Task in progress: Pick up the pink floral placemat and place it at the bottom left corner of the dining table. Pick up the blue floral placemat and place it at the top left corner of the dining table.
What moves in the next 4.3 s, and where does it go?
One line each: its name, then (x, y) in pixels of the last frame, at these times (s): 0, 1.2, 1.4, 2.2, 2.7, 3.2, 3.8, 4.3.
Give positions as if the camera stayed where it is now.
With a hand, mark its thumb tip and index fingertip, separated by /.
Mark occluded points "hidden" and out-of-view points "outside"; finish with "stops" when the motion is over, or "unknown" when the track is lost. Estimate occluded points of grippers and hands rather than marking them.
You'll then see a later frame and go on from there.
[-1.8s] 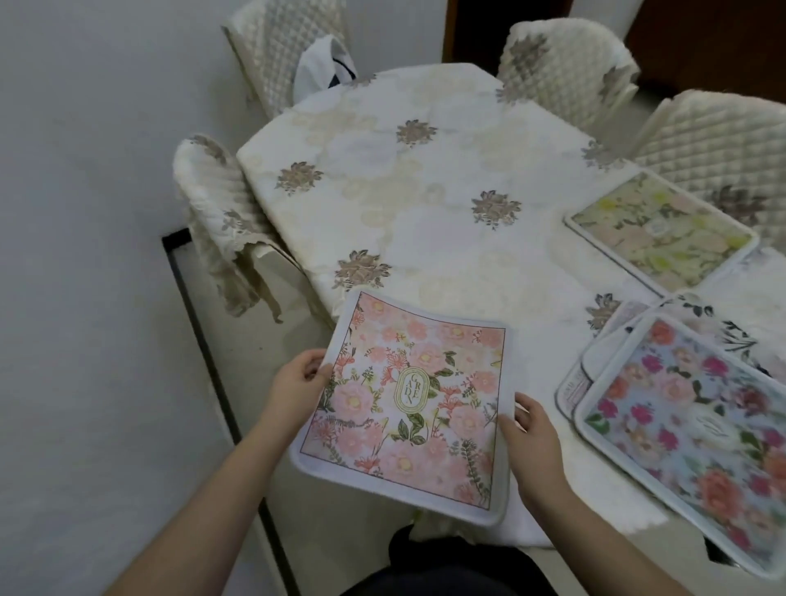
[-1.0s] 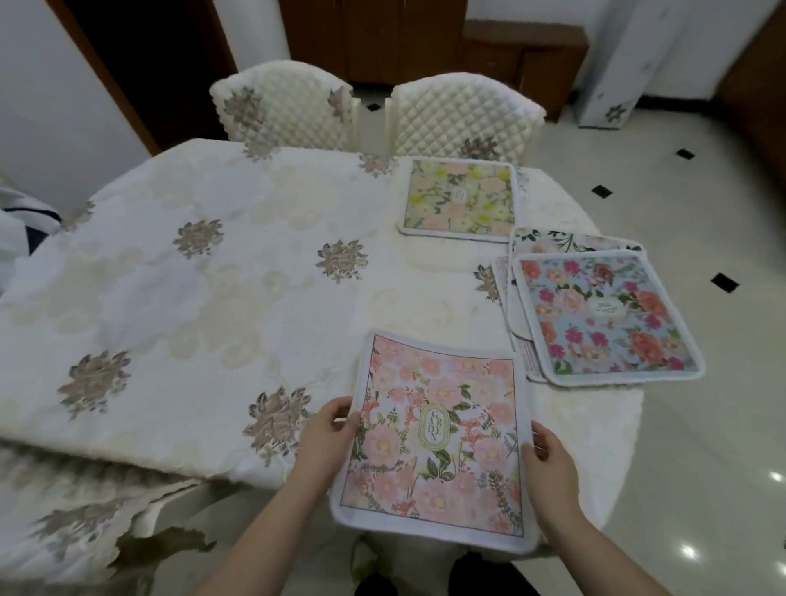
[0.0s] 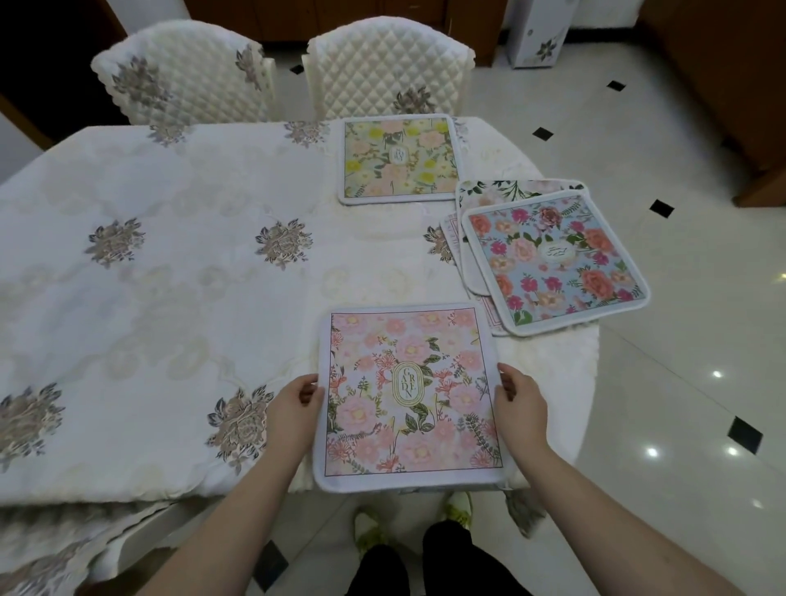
pink floral placemat: (409, 390) (406, 392) (408, 391) (411, 385) (410, 382) (407, 372) stops
left hand: (320, 386)/(317, 376) (384, 342)/(381, 313) (368, 343)/(356, 310) (395, 412)/(387, 386) (360, 436)/(350, 396) (325, 449)/(313, 405) (382, 389)/(371, 363) (542, 378)/(527, 337)
right hand: (501, 385)/(500, 364) (401, 340)/(411, 311) (431, 338)/(445, 309) (404, 417)/(411, 385) (452, 427)/(467, 390) (491, 442)/(510, 410) (512, 427)/(526, 408) (655, 437)/(665, 418)

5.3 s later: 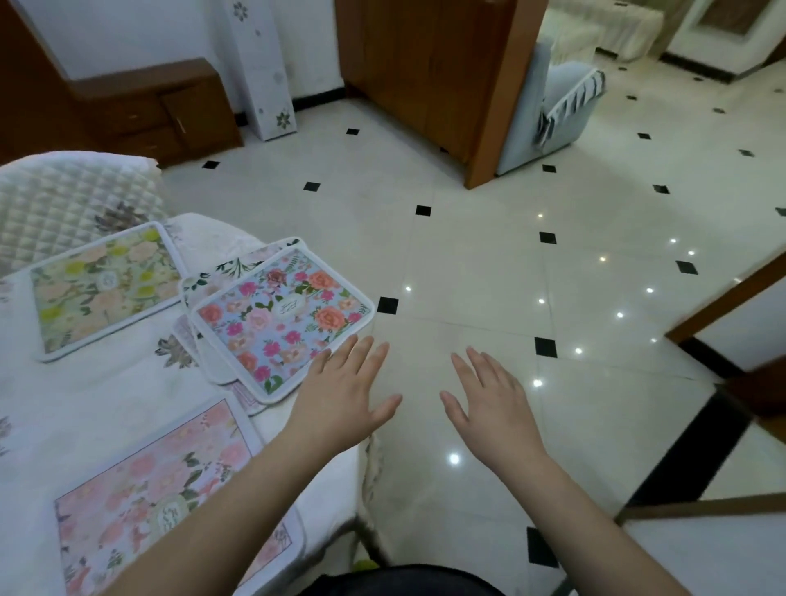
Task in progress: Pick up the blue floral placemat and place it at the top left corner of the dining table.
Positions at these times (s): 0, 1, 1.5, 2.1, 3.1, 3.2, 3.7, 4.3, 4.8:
blue floral placemat: (285, 311) (285, 311) (285, 311) (285, 311) (285, 311) (285, 311) (291, 304) (297, 291) (292, 287)
left hand: (399, 391)/(384, 336) (475, 270)/(453, 250) (410, 264)/(387, 254) (325, 235)/(303, 238) (296, 292)/(270, 318) (305, 305)/(279, 329) (317, 318)/(282, 339) (314, 321)/(295, 338) (311, 327)/(302, 347)
right hand: (447, 390)/(457, 357) (512, 288)/(508, 262) (459, 250)/(451, 229) (343, 216)/(329, 201) (266, 272)/(240, 275) (266, 275)/(239, 277) (273, 277)/(247, 274) (269, 255)/(269, 260) (262, 245)/(259, 252)

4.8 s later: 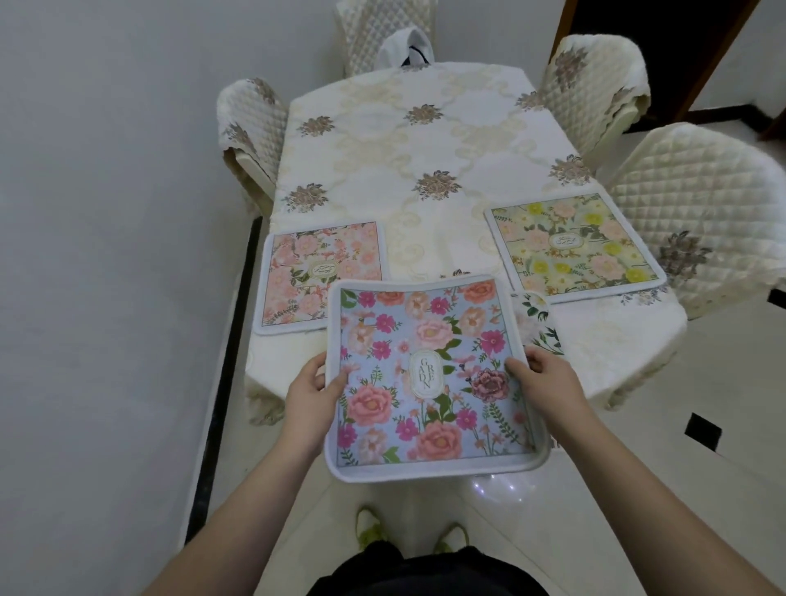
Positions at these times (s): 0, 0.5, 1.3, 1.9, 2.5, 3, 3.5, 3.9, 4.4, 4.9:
blue floral placemat: (426, 374) (280, 392) (62, 410) (100, 293) (104, 232) (122, 190) (151, 130) (169, 110) (186, 85) (228, 73)
left hand: (350, 369)/(341, 356) (198, 411)/(181, 405) outside (19, 303)/(10, 302) (47, 229)/(41, 225) (78, 186)/(74, 183) (108, 129)/(105, 130) (131, 109)/(128, 112) (157, 87)/(154, 86) (204, 69)/(203, 67)
right hand: (508, 357)/(504, 354) (358, 348)/(356, 347) (141, 353)/(141, 356) (169, 258)/(170, 260) (159, 207)/(163, 207) (172, 171)/(172, 172) (198, 113)/(194, 113) (211, 94)/(212, 98) (219, 70)/(221, 75) (259, 68)/(259, 69)

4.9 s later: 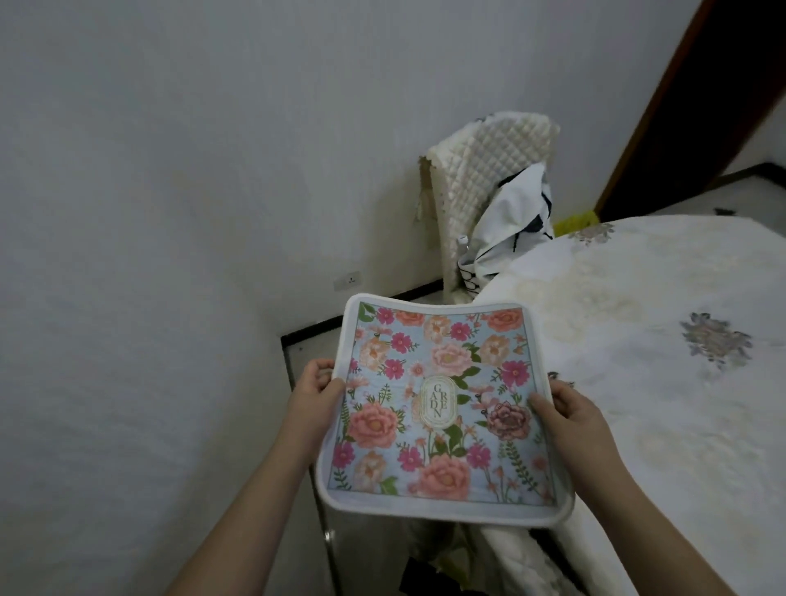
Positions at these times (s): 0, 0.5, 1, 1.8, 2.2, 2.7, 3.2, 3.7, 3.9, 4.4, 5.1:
blue floral placemat: (438, 402) (526, 374) (574, 392) (612, 444) (609, 447) (614, 444) (610, 450) (610, 447) (610, 448) (611, 443) (605, 450)
left hand: (351, 382)/(343, 373) (454, 319)/(452, 311) (524, 316)/(531, 312) (562, 368)/(569, 361) (557, 372)/(564, 368) (580, 401)/(596, 381) (570, 446)/(591, 431) (548, 407)/(571, 385) (547, 405)/(570, 384) (612, 396)/(624, 386) (620, 389)/(642, 369)
right hand: (533, 393)/(525, 389) (628, 408)/(620, 406) (657, 473)/(652, 467) (683, 537)/(689, 533) (679, 541)/(691, 543) (655, 479)/(692, 478) (581, 451)/(607, 446) (628, 500)/(666, 496) (646, 517)/(686, 512) (658, 434)/(681, 433) (684, 441)/(719, 442)

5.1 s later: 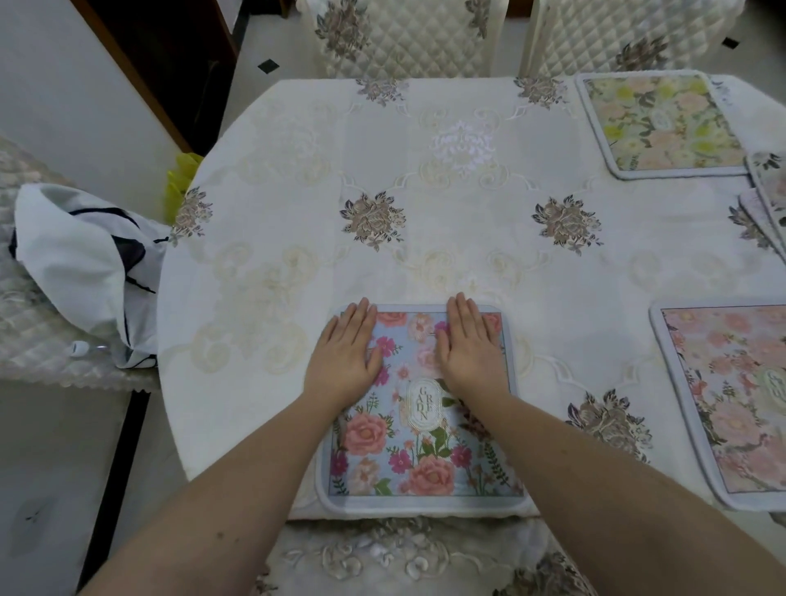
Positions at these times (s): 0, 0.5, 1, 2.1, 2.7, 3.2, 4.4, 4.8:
blue floral placemat: (422, 403) (423, 402) (423, 405) (447, 405) (453, 409) (451, 407) (447, 415) (447, 417)
left hand: (376, 344)/(368, 306) (355, 351)/(340, 315) (313, 404)/(310, 393) (342, 419)/(337, 417) (369, 398)/(362, 392) (400, 430)/(387, 377) (390, 451)/(360, 392) (401, 483)/(364, 395)
right hand: (444, 330)/(455, 300) (490, 352)/(504, 322) (527, 415)/(533, 393) (543, 416)/(546, 413) (516, 400)/(520, 378) (483, 428)/(507, 373) (535, 457)/(545, 425) (537, 446)/(546, 420)

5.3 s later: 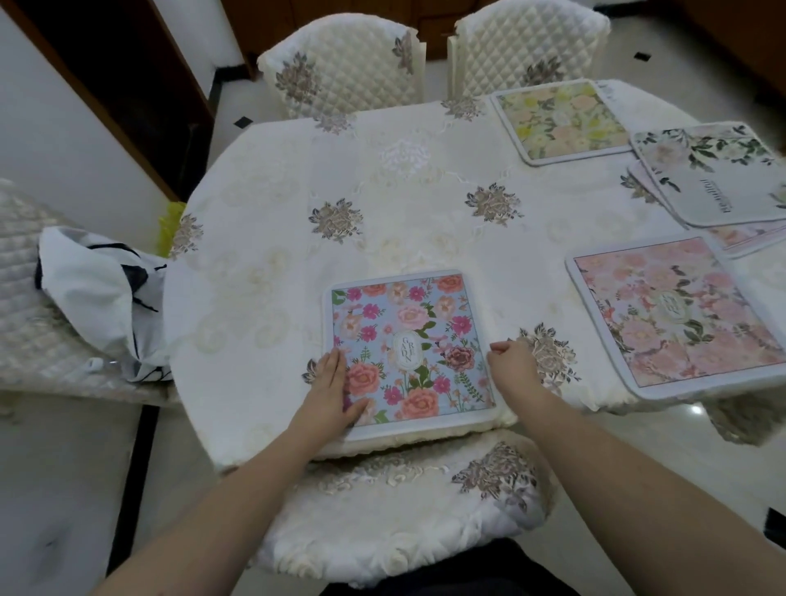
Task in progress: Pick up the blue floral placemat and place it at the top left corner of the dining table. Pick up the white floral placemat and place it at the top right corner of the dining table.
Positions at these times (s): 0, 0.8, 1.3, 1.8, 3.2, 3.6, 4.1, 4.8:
left hand: (372, 397)/(338, 350) (373, 395)/(340, 353) (387, 400)/(382, 364) (456, 371)/(440, 358) outside outside outside outside
right hand: (495, 355)/(492, 348) (501, 365)/(496, 349) (448, 398)/(447, 362) (585, 398)/(594, 389) outside outside outside outside

